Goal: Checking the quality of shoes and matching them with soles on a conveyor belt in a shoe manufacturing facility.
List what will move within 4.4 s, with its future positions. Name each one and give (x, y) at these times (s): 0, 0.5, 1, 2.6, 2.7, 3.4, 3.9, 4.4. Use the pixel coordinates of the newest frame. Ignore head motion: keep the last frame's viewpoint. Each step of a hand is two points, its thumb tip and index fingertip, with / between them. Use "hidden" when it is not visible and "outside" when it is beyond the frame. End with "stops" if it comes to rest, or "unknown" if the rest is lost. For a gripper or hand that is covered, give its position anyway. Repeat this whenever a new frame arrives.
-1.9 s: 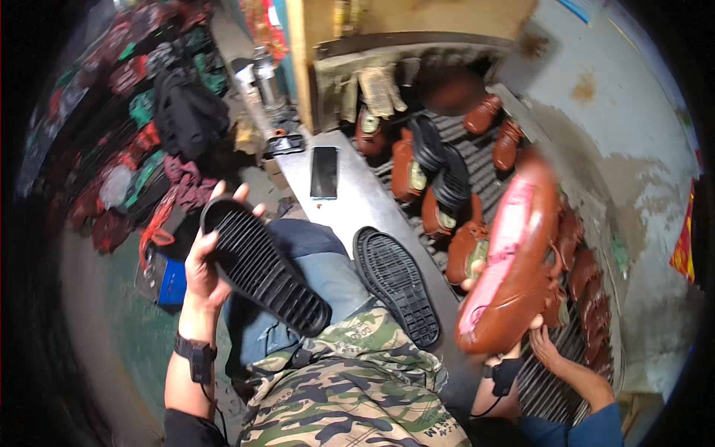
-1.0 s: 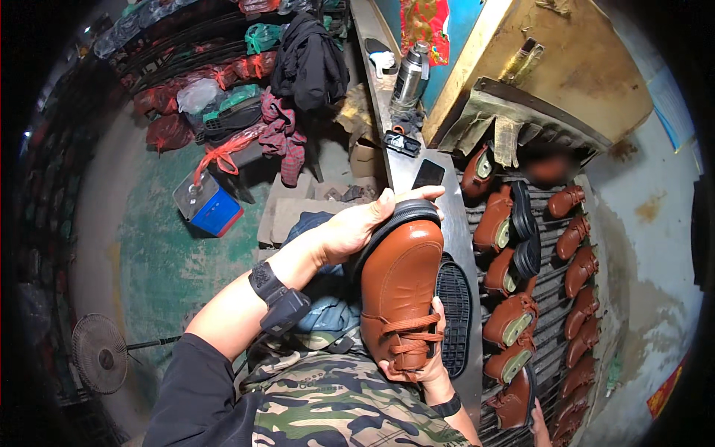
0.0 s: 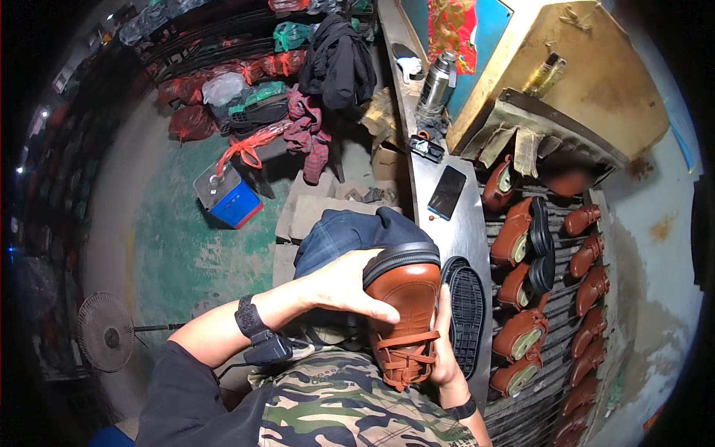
brown leather boot: (404, 318) (392, 260) (409, 229) (361, 277) (360, 277) (420, 308) (415, 264) (421, 266)
black rubber sole: (400, 256) (426, 289) (424, 273) (372, 303) (371, 302) (399, 263) (380, 195) (391, 194)
left hand: (396, 322)/(414, 263) (401, 354)/(449, 344) (420, 284)/(417, 246) (357, 253)/(369, 234) (368, 252)/(378, 236) (392, 218)/(419, 218) (420, 239)/(404, 169) (456, 242)/(432, 146)
right hand: (433, 365)/(445, 283) (507, 249)/(465, 206) (475, 252)/(449, 246) (396, 299)/(392, 275) (398, 299)/(392, 275) (427, 316)/(418, 289) (396, 331)/(429, 288) (409, 337)/(423, 308)

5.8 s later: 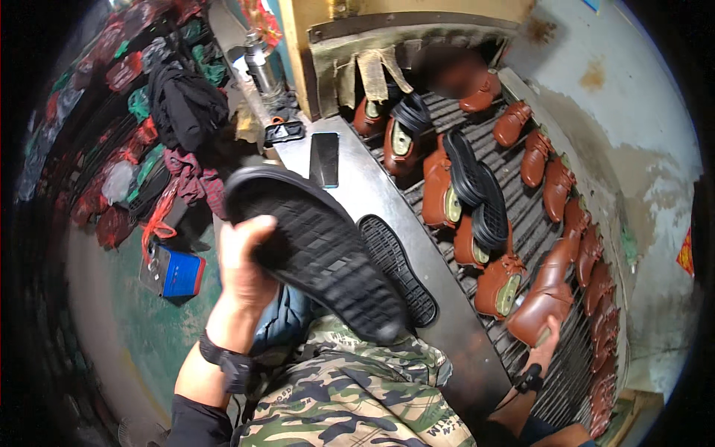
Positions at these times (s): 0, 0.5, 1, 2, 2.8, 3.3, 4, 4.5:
brown leather boot: (544, 299) (395, 258) (323, 284) (292, 312) (327, 312) (254, 261) (273, 223) (279, 227)
black rubber sole: (316, 253) (232, 224) (237, 230) (256, 248) (297, 259) (303, 268) (307, 243) (307, 240)
left hand: (278, 221)/(270, 170) (170, 220)/(238, 145) (193, 202)/(277, 166) (283, 301)/(256, 222) (300, 336)/(296, 266) (320, 340)/(350, 319) (302, 267)/(283, 231) (303, 278)/(263, 208)
right hand: (552, 318)/(550, 306) (409, 308)/(396, 263) (336, 367)/(343, 277) (351, 359)/(333, 243) (348, 237)/(316, 248) (348, 176)/(299, 168) (316, 228)/(319, 209) (308, 227)/(308, 213)

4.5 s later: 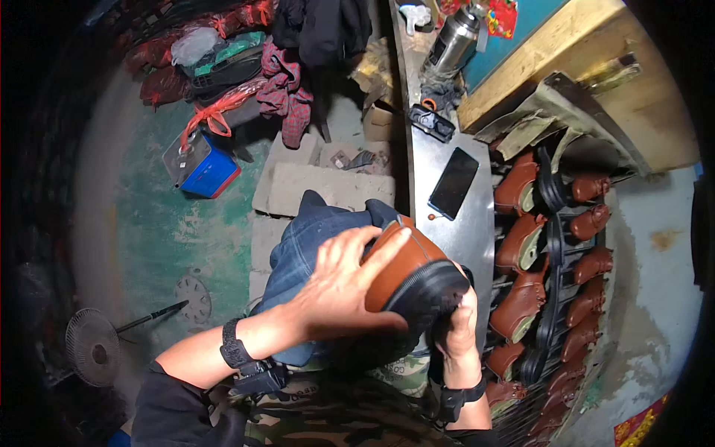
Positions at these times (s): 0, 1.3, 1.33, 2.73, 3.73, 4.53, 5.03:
brown leather boot: (399, 260) (463, 331) (475, 333) hidden hidden hidden hidden
black rubber sole: (425, 299) (438, 300) (456, 303) hidden hidden hidden hidden
brown leather boot: (505, 397) (505, 397) (505, 397) (505, 397) (488, 407) (520, 396) (403, 352)
black rubber sole: hidden hidden hidden (346, 287) (337, 283) (420, 388) (402, 361)
black rubber sole: (535, 355) (535, 355) (535, 355) (561, 340) (454, 358) stops
left hand: (393, 329)/(400, 234) (408, 264)/(422, 257) (415, 273)/(426, 257) (302, 206)/(309, 197) (300, 217)/(300, 194) (416, 393)/(459, 170) (407, 306)/(480, 253)
right hand: (450, 309)/(433, 261) (462, 372)/(463, 330) (473, 377)/(483, 334) (559, 347)/(558, 334) (494, 408)/(506, 405) outside/(523, 372) (358, 413)/(440, 363)

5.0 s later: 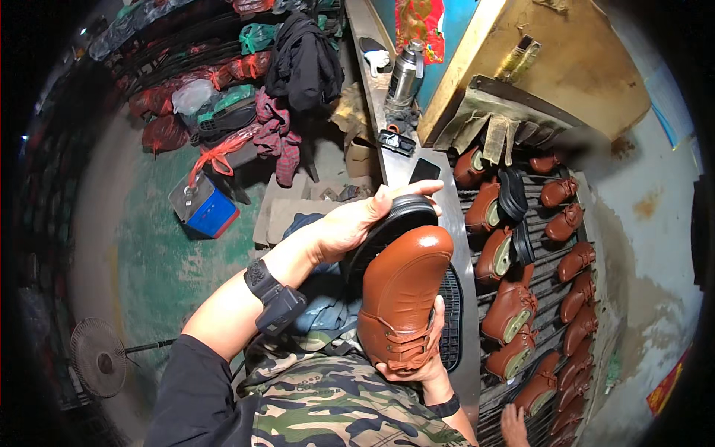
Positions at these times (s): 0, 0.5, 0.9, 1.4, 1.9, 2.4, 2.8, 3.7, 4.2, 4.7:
brown leather boot: (402, 296) (402, 295) (400, 303) (403, 308) (394, 308) (416, 339) (375, 235) (376, 215) (349, 249) (362, 258)
black rubber sole: (389, 226) (399, 225) (405, 233) (394, 249) (383, 262) (414, 301) (393, 268) (398, 250) (375, 333) (381, 283)
left hand: (382, 182)/(432, 187) (411, 199)/(445, 201) (413, 301)/(434, 211) (398, 305)/(401, 238) (382, 317)/(396, 263) (390, 341)/(435, 287) (356, 341)/(378, 332) (374, 267)/(370, 212) (322, 295)/(295, 186) (385, 283)/(369, 218)
right hand: (374, 372)/(435, 297) (374, 371)/(433, 291) (373, 371)/(427, 297) (455, 277)/(420, 226) (387, 302)/(388, 244) (431, 242)/(396, 235) (447, 227)/(427, 230) (397, 271)/(417, 224) (369, 326)/(348, 282) (371, 343)/(361, 331)

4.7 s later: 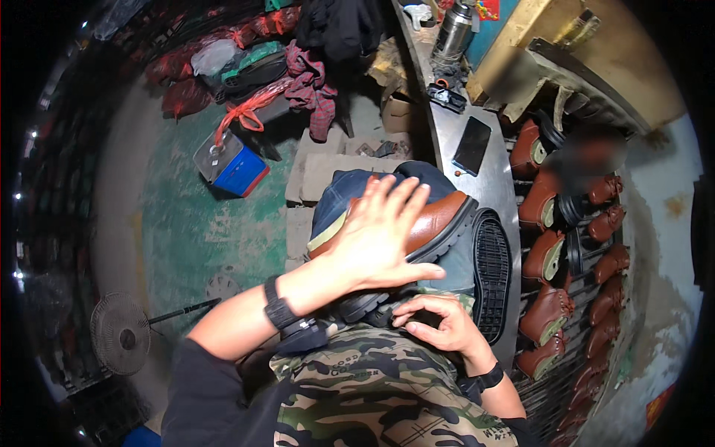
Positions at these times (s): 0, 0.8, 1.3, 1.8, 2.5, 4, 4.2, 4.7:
brown leather boot: (408, 232) (544, 267) (606, 343) (575, 360) (575, 360) (575, 360) (575, 360) hidden
black rubber sole: (425, 259) (468, 234) (581, 337) (570, 334) (570, 334) hidden hidden hidden
brown leather boot: (541, 356) (541, 356) (541, 356) (553, 357) (519, 273) (460, 267) (464, 276) (457, 279)
black rubber sole: (492, 275) (486, 279) (484, 281) (521, 282) (482, 178) (468, 192) (467, 201) (438, 212)
left hand: (430, 261)/(418, 185) (444, 213)/(448, 205) (475, 239)/(472, 210) (504, 239)/(506, 214) (454, 146)/(483, 115) (452, 257)/(448, 160) (439, 268)/(438, 182) (433, 297)/(451, 220)
right hand: (408, 326)/(398, 313) (509, 290)/(510, 261) (579, 355)/(595, 364) (543, 361)/(549, 356) (487, 331)/(487, 279) (496, 321)/(498, 214) (500, 233)/(469, 187) (488, 221)/(448, 208)

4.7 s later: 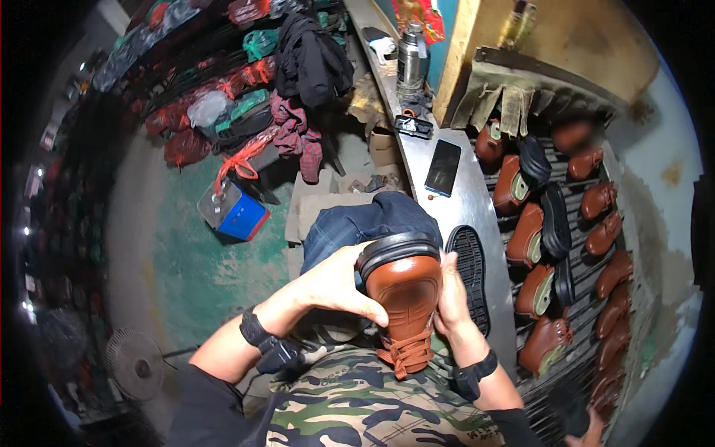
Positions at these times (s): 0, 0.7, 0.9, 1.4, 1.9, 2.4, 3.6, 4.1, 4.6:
brown leather boot: (404, 311) (382, 233) (381, 217) (372, 164) (342, 153) (357, 272) (454, 243) (599, 329) (567, 397)
black rubber sole: (398, 248) (433, 251) (431, 263) (432, 259) (457, 280) (397, 301) (392, 192) (555, 290) (558, 372)
black rubber sole: (469, 279) (469, 279) (469, 279) (469, 279) (469, 279) (469, 279) (469, 279) (469, 279) (464, 319)
left hand: (387, 328)/(408, 255) (388, 330)/(416, 324) (400, 329)/(407, 294) (413, 265)/(407, 224) (423, 302)/(418, 203) (316, 279)/(300, 243) (439, 233)/(430, 160) (467, 269)/(480, 231) (451, 274)/(451, 252)
right hand: (455, 250)/(418, 242) (477, 200)/(445, 200) (467, 218)/(446, 226) (441, 239)/(441, 216) (454, 255)/(442, 207) (387, 346)/(371, 336) (432, 324)/(464, 267) (553, 389)/(565, 346) (566, 405)/(582, 400)

